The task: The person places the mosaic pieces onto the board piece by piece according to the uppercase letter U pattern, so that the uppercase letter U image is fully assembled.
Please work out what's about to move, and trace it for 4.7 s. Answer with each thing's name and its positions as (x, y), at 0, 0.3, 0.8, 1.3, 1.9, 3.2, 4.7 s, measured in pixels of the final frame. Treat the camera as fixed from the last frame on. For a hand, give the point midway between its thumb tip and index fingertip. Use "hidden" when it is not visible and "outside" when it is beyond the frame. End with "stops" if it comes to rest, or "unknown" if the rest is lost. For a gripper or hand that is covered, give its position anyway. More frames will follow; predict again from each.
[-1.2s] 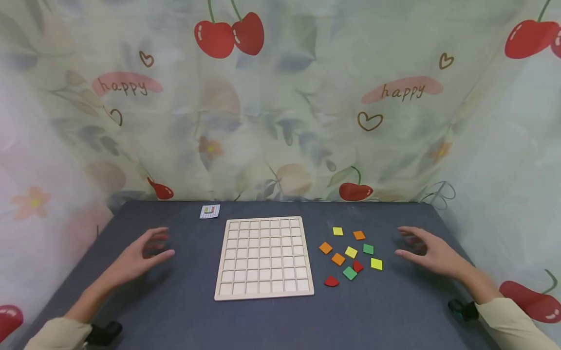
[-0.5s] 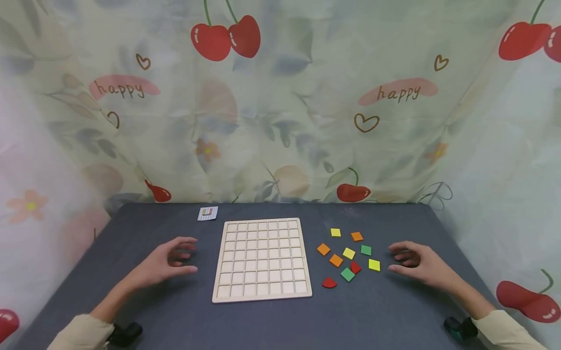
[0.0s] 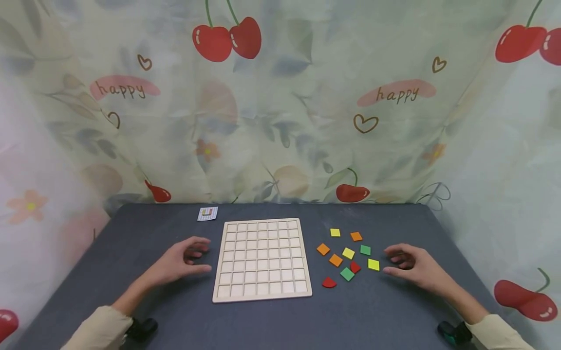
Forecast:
yellow square tile: (373, 264) (373, 264) (373, 264) (373, 264) (373, 263) (373, 253) (324, 242)
left hand: (213, 251) (219, 250) (227, 250) stops
right hand: (380, 257) (376, 257) (371, 256) (368, 257) (367, 259) (368, 252) (321, 239)

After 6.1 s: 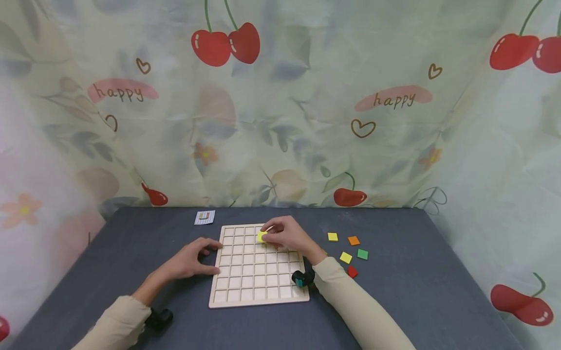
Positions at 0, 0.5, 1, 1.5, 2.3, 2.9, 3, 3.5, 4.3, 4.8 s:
yellow square tile: (261, 237) (251, 235) (247, 235) (239, 235) stops
right hand: (263, 233) (253, 231) (248, 231) (241, 232) (239, 234) (241, 233) (242, 231) (260, 229) (309, 234) (331, 237)

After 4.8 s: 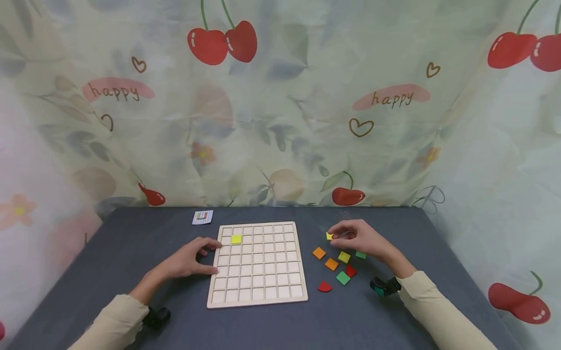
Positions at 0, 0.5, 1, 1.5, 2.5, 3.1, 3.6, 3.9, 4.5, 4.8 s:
yellow square tile: (345, 257) (345, 257) (345, 257) (344, 256) (345, 256) (336, 251) (329, 247) (323, 243) (310, 237) (300, 237)
right hand: (329, 237) (341, 246) (342, 250) (340, 254) (340, 254) (333, 250) (326, 246) (321, 241) (307, 233) (299, 232)

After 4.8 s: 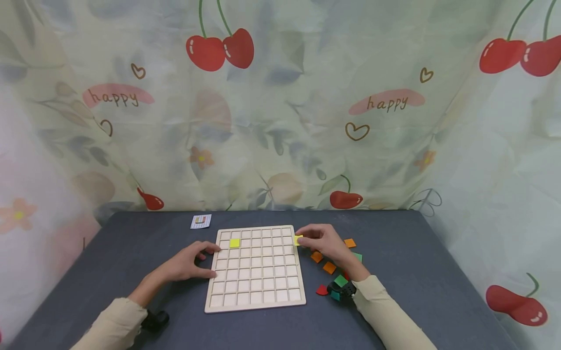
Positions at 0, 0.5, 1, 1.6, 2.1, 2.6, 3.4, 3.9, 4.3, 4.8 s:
yellow square tile: (298, 240) (283, 241) (269, 242) (250, 245) (242, 247) (236, 250) stops
right hand: (297, 235) (282, 235) (270, 237) (252, 240) (243, 242) (237, 245) stops

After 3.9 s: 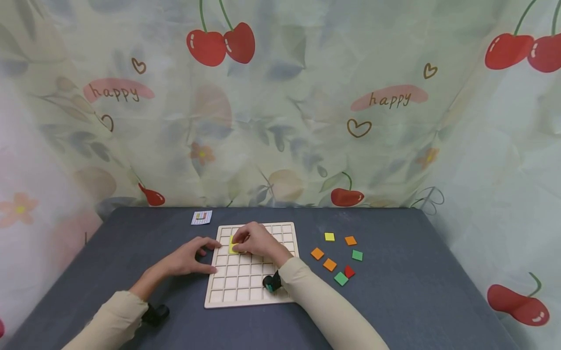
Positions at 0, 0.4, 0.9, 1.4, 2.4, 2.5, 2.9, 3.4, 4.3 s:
right hand: (235, 244) (234, 244) (236, 242) (249, 236) (297, 236) (302, 236) (320, 235) (330, 229) (326, 234)

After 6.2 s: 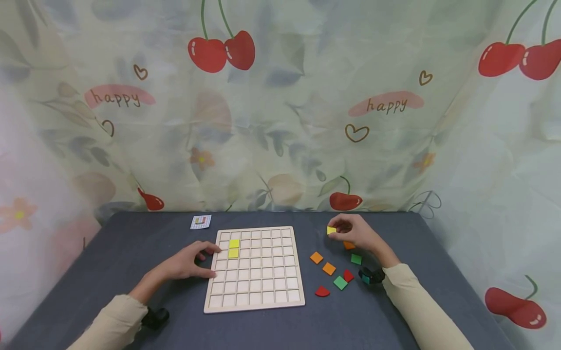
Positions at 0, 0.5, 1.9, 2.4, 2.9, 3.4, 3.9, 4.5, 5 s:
yellow square tile: (331, 230) (330, 233) (301, 245) (283, 250) (267, 252) (254, 255) (239, 259) (233, 260) (233, 262)
right hand: (328, 230) (327, 232) (299, 241) (281, 246) (267, 248) (255, 249) (241, 252) (235, 255) (233, 257)

